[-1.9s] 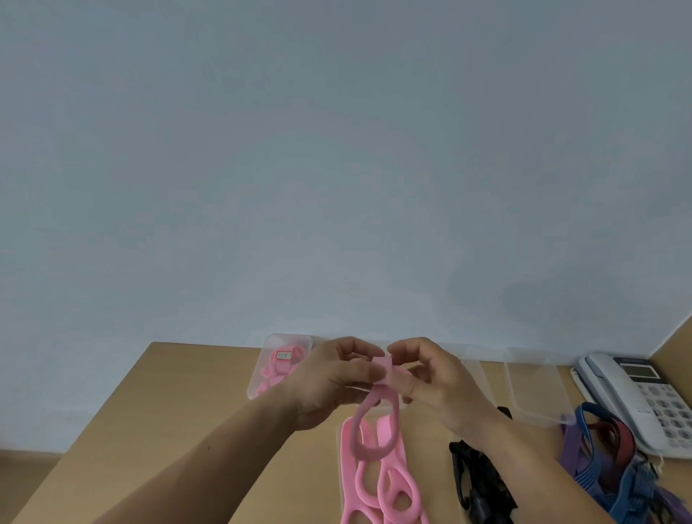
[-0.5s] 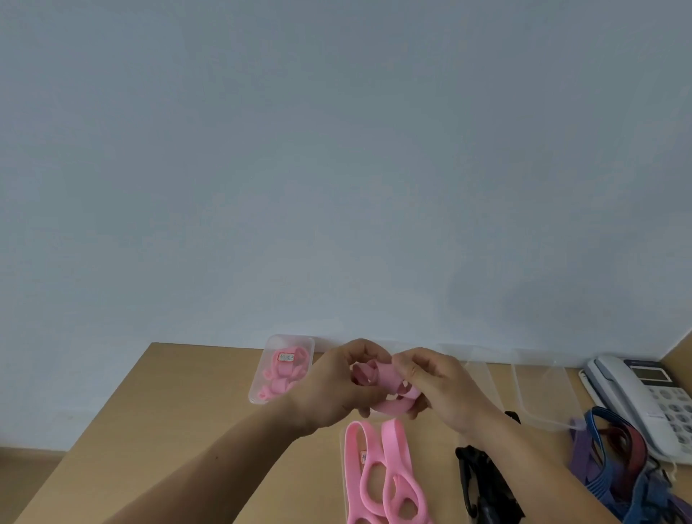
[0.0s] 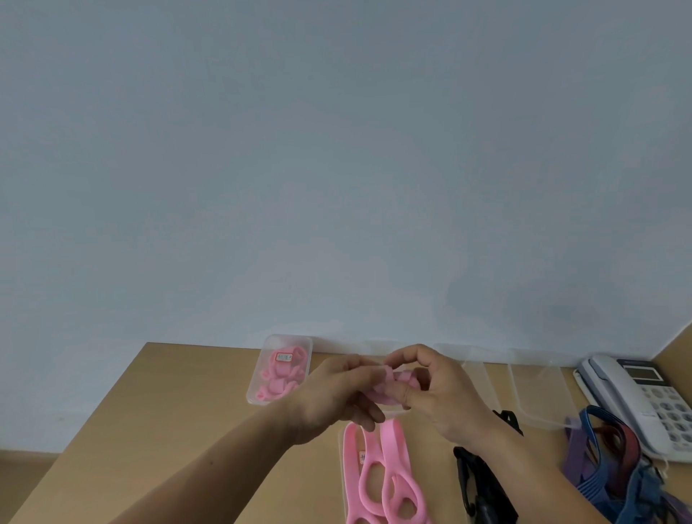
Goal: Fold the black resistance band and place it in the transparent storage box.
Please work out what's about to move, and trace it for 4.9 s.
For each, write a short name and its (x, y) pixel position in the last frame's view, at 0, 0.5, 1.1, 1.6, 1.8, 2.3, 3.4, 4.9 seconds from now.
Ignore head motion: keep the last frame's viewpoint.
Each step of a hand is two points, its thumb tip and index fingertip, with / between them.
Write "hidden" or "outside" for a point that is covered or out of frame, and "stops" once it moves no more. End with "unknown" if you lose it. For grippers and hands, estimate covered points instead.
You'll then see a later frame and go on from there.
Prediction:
pink resistance band: (396, 381) (355, 373) (383, 359) (375, 366) (375, 365) (380, 363) stops
pink resistance band: (397, 470) (397, 470) (397, 470) (397, 470) (397, 470) (397, 470) (397, 470) (413, 447)
left hand: (387, 376)/(396, 384) (352, 374)/(343, 369) (372, 354)/(372, 357) (366, 357)/(370, 360) (367, 372)/(369, 372) (369, 366)/(369, 367) (357, 370)/(365, 349) (414, 397)/(417, 367)
right hand: (379, 386)/(385, 367) (349, 388)/(350, 364) (384, 360)/(381, 355) (370, 362)/(375, 367) (372, 360)/(378, 362) (391, 386)/(388, 373) (394, 387)/(386, 363) (430, 375)/(421, 384)

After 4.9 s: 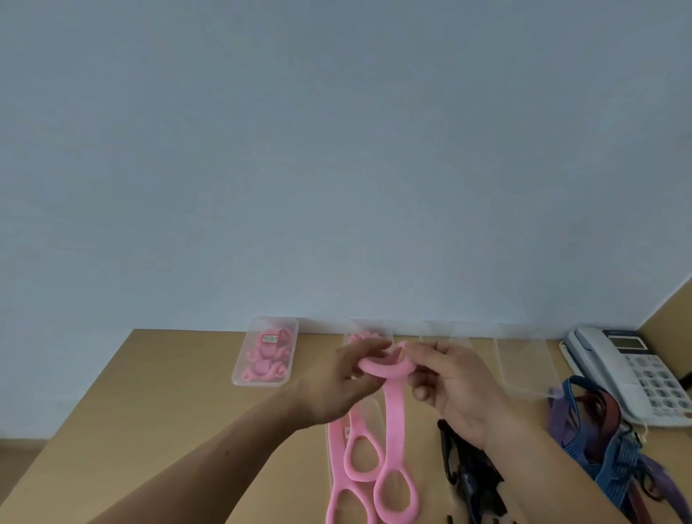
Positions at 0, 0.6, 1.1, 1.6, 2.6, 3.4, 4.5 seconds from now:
pink resistance band: (395, 421) (388, 404) (386, 404) (385, 392) (380, 383) (378, 398) (382, 386)
left hand: (386, 372)/(392, 342) (382, 352)/(399, 354) (377, 321)/(396, 350) (376, 346)/(386, 349) (381, 349)/(373, 340) (368, 358)/(384, 367) (372, 363)/(380, 356)
right hand: (402, 349)/(394, 358) (423, 293)/(397, 329) (381, 331)/(384, 336) (389, 332)/(388, 338) (385, 342)/(380, 323) (382, 358)/(373, 352) (378, 356)/(376, 344)

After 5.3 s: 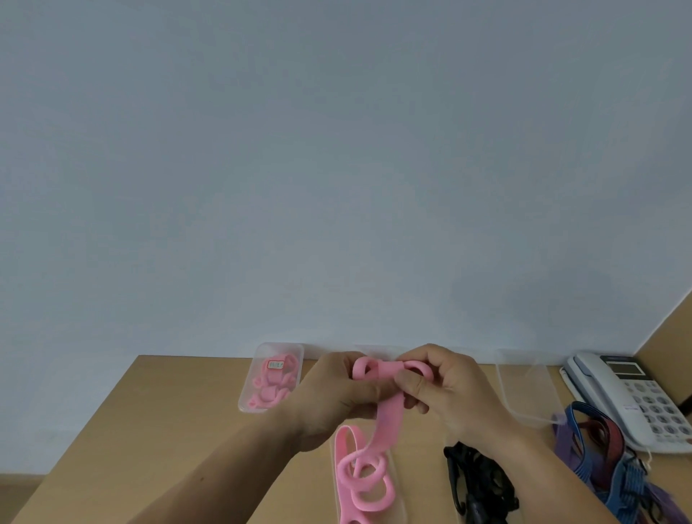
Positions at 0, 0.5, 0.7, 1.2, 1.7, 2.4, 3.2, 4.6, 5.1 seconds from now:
pink resistance band: (389, 402) (391, 410) (385, 410) (382, 404) (391, 411) (385, 407) (383, 399) (382, 378) (387, 381)
left hand: (402, 383)/(406, 378) (391, 372)/(394, 380) (395, 384)/(383, 372) (396, 391)/(394, 376) (391, 376)/(390, 376) (394, 395)/(382, 370) (385, 388)/(380, 376) (384, 400)/(379, 370) (386, 409)/(392, 390)
right hand: (395, 376)/(394, 371) (390, 383)/(387, 364) (391, 394)/(391, 374) (394, 380)/(392, 368) (390, 392)/(390, 372) (388, 373)/(386, 373) (380, 401)/(384, 372) (390, 382)/(386, 356) (379, 390)/(385, 362)

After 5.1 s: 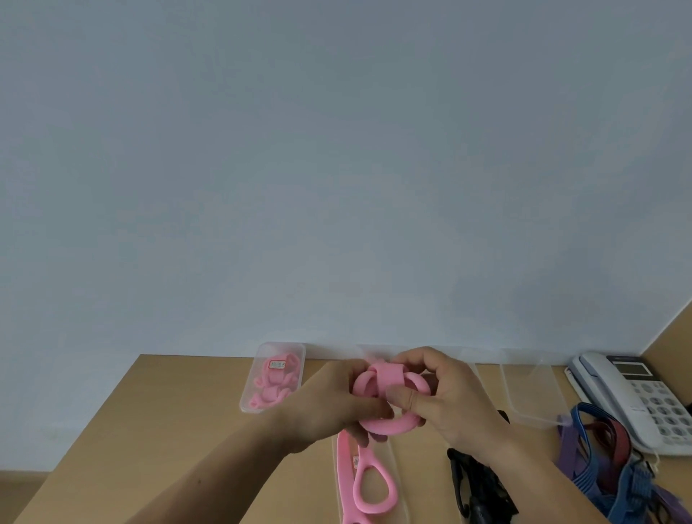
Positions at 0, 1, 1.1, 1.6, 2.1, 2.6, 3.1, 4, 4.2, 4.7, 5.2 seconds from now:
pink resistance band: (389, 384) (383, 380) (380, 377) (371, 366) (367, 360) (370, 373) (343, 374) (339, 397) (367, 395) (377, 379) (375, 389)
left hand: (388, 412)/(395, 393) (390, 402)/(388, 369) (389, 396)/(384, 364) (367, 377)/(368, 357) (368, 366)/(366, 351) (373, 382)/(364, 364) (327, 368)/(326, 372) (335, 392)/(346, 375) (353, 381)/(357, 377) (368, 369)/(369, 367) (364, 373)/(365, 375)
right hand: (382, 393)/(388, 365) (384, 381)/(386, 376) (384, 379)/(388, 381) (393, 371)/(384, 364) (394, 356)/(385, 354) (369, 370)/(363, 345) (342, 367)/(336, 351) (325, 381)/(328, 377) (363, 380)/(366, 365) (379, 366)/(378, 366) (376, 376)/(386, 380)

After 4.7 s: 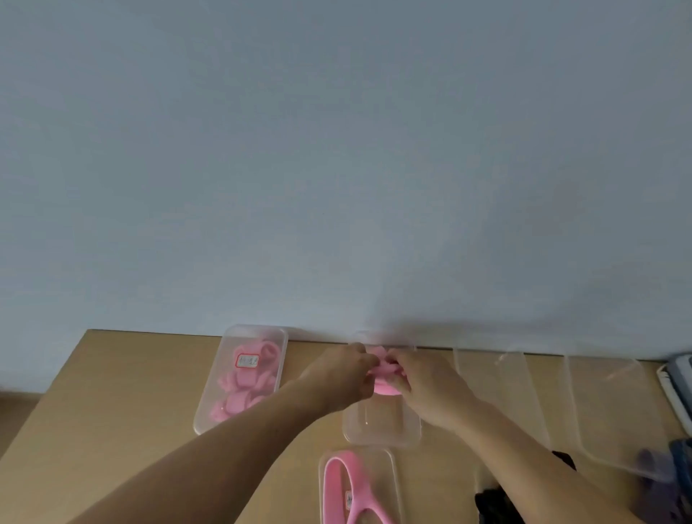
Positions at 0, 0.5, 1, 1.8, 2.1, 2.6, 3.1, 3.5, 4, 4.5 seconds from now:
pink resistance band: (385, 378) (382, 389) (379, 392) (379, 388) stops
pink resistance band: (344, 489) (344, 489) (344, 489) (344, 489) (344, 489) (344, 489) outside outside outside outside
left hand: (371, 374)/(374, 365) (366, 375)/(369, 372) (352, 395)/(360, 392) (361, 385)/(366, 384) (354, 381)/(371, 359) (307, 460)/(329, 422) (307, 515)/(324, 467) (325, 480)/(326, 486) outside outside
right hand: (388, 370)/(386, 364) (383, 381)/(396, 384) (386, 389)/(395, 389) (383, 390)/(388, 383) (393, 394)/(393, 378) (366, 519)/(364, 504) outside/(365, 519) (346, 495)/outside (338, 523)/outside outside

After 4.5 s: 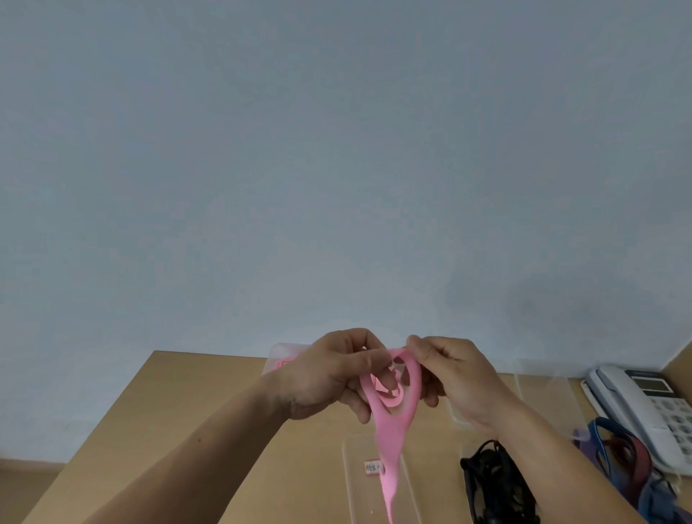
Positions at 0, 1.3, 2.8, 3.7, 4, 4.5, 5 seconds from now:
pink resistance band: (389, 438) (384, 420) (374, 390) (390, 403) (379, 412) (387, 379) (388, 403)
left hand: (390, 355)/(387, 364) (388, 366)/(390, 368) (378, 372)/(379, 356) (397, 369)/(395, 369) (388, 374)/(381, 356) (394, 358)/(381, 342) (388, 369)/(397, 371)
right hand: (411, 335)/(401, 372) (396, 367)/(399, 362) (395, 353)/(395, 348) (398, 375)/(397, 365) (401, 375)/(399, 365) (400, 355)/(405, 348) (398, 369)/(399, 361)

